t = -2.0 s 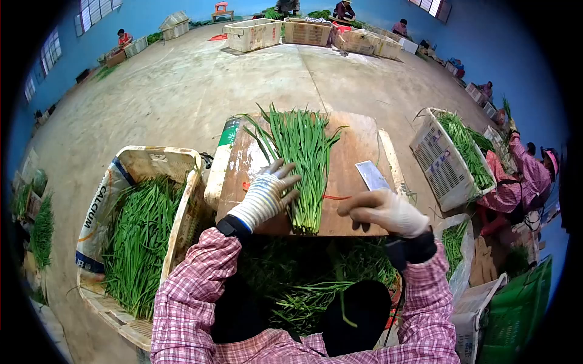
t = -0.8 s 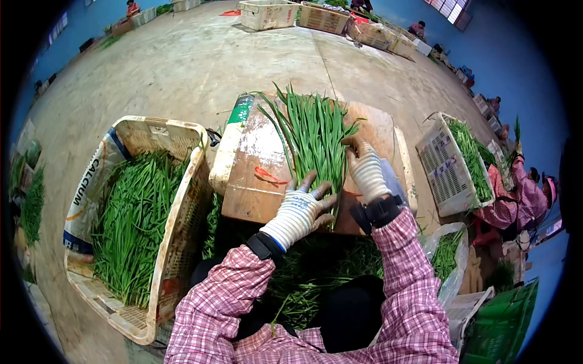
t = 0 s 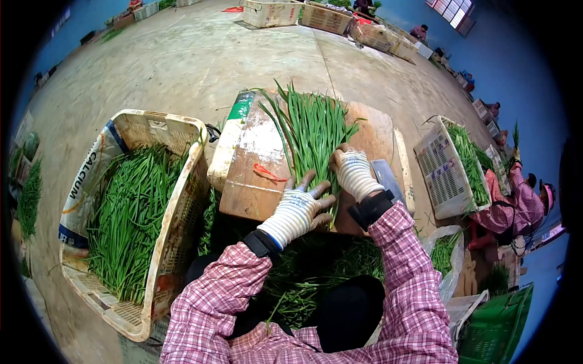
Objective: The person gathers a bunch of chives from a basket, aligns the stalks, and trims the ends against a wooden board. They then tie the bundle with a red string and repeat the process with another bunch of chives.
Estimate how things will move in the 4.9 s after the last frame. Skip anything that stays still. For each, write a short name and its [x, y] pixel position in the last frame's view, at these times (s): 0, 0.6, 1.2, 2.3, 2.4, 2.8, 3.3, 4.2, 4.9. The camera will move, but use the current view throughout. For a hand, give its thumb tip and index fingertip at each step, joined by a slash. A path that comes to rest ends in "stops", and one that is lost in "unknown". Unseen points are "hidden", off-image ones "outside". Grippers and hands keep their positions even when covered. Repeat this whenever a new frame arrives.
bunch of green chives: hidden hidden hidden hidden hidden hidden hidden [107, 257] [83, 257]
left hand: [328, 218]/[332, 197] [283, 175]/[284, 165] [274, 169]/[276, 163] [132, 297]/[124, 291] [124, 293]/[113, 280] [91, 280]/[90, 280] [91, 281]/[89, 279] [82, 279]/[81, 277] [81, 279]/[81, 277]
right hand: [336, 166]/[335, 161] [363, 196]/[363, 187] [368, 185]/[366, 189] [176, 226]/[177, 225] [174, 227]/[175, 225] [157, 187]/[152, 184] [170, 108]/[170, 105] [114, 291]/[105, 288] [87, 267]/[80, 255]

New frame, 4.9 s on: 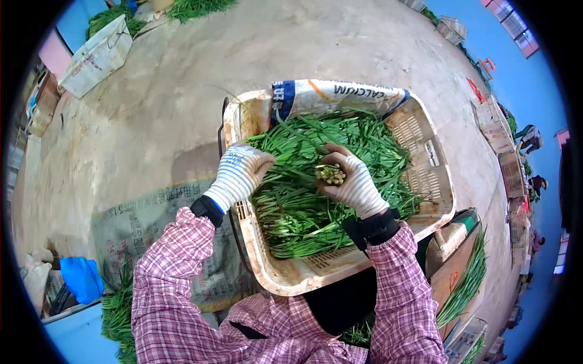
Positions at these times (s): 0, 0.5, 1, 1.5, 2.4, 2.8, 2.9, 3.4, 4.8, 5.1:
bunch of green chives: [328, 173] [370, 194] [448, 215] [500, 231] [442, 290] [507, 320] [522, 329] [500, 317] [427, 344] [426, 352]
left hand: [270, 163]/[271, 162] [350, 209]/[364, 199] [336, 248]/[339, 212] [459, 268]/[442, 261] [435, 318]/[436, 306] [457, 353]/[481, 331] [474, 355]/[506, 323] [461, 352]/[481, 331] [424, 351]/[440, 334] [422, 357]/[443, 341]
right hand: [318, 185]/[324, 164] [360, 204]/[366, 172] [482, 201]/[485, 185] [524, 226]/[531, 222] outside/[439, 337] [479, 343]/[489, 326] [498, 346]/[506, 332] [475, 336]/[488, 317] outside [413, 363]/[418, 359]

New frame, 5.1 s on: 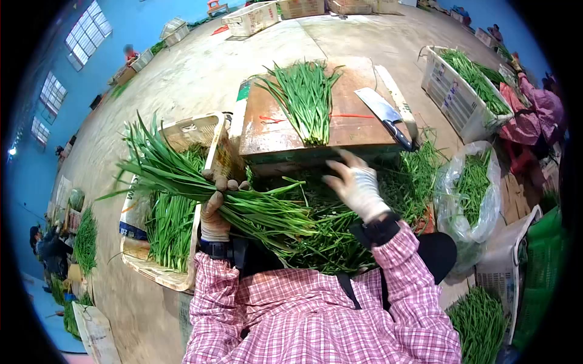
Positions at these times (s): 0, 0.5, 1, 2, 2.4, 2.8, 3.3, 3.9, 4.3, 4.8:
bunch of green chives: [214, 193] [218, 192] [215, 192] [216, 195] [209, 196] [207, 200] [199, 200] [193, 201] [214, 189] [215, 188]
left hand: [222, 196]/[210, 171] [223, 200]/[209, 173] [222, 192]/[212, 168] [220, 203]/[206, 177] [209, 203]/[195, 179] [212, 204]/[196, 179] [200, 205]/[186, 182] [197, 203]/[182, 181] [217, 179]/[217, 165] [215, 176]/[220, 171]
right hand: [332, 177]/[333, 169] [314, 198]/[313, 198] [320, 207]/[323, 207] [317, 198]/[313, 193] [352, 196]/[356, 191] [353, 199]/[355, 201] [336, 202]/[338, 202] [360, 191]/[359, 187] [297, 214]/[288, 209] [322, 213]/[319, 210]

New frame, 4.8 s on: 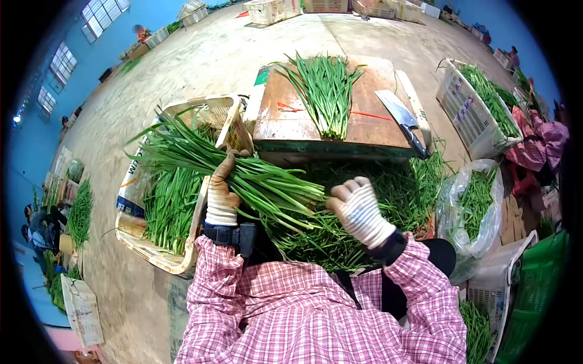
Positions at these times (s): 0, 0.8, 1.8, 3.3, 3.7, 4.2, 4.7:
bunch of green chives: [228, 169] [218, 166] [234, 164] [243, 175] [241, 176] [242, 176] [190, 190]
left hand: [230, 157]/[235, 153] [215, 154]/[224, 150] [227, 150]/[232, 145] [239, 161]/[246, 157] [241, 163]/[249, 160] [234, 165]/[239, 154] [167, 192]/[159, 167]
right hand: [336, 208]/[333, 204] [373, 186]/[375, 187] [326, 184]/[326, 180] [331, 205]/[327, 196] [317, 216]/[317, 209] [322, 209]/[322, 200] [365, 193]/[365, 183]

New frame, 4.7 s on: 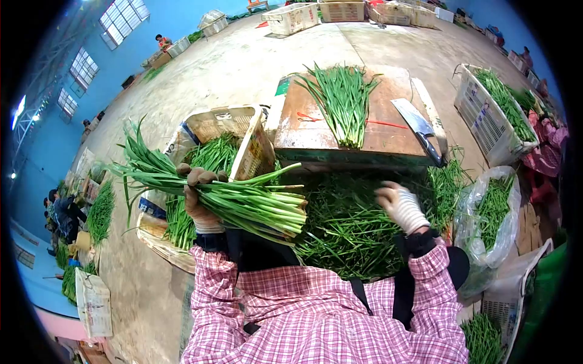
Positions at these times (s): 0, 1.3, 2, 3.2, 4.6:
bunch of green chives: [210, 191] [236, 198] [242, 186] [262, 167] [273, 170]
left hand: [188, 192]/[182, 169] [218, 197]/[207, 184] [213, 183]/[207, 163] [241, 148]/[256, 147] [251, 151]/[267, 151]
right hand: [379, 200]/[380, 190] [344, 207]/[339, 201] [352, 204]/[346, 205] [349, 198]/[346, 193] [383, 181]/[374, 183]

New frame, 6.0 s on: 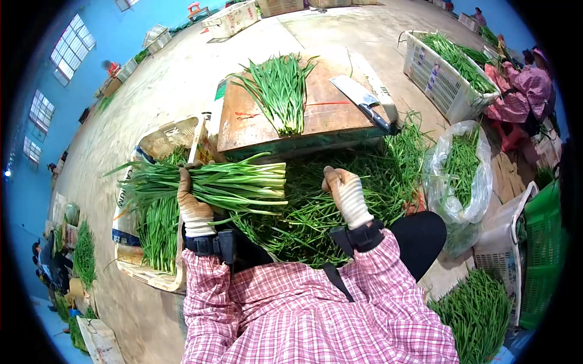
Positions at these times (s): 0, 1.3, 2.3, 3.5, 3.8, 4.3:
bunch of green chives: [202, 184] [218, 180] [224, 171] [212, 166] [225, 163] [225, 163]
left hand: [179, 170]/[192, 166] [201, 169]/[211, 163] [210, 156]/[217, 155] [196, 154]/[207, 150] [203, 154]/[212, 151] [203, 156]/[215, 152]
right hand: [324, 170]/[323, 187] [294, 192]/[306, 173] [324, 169]/[324, 167] [318, 179]/[312, 182] [281, 170]/[281, 169] [271, 188]/[274, 176]

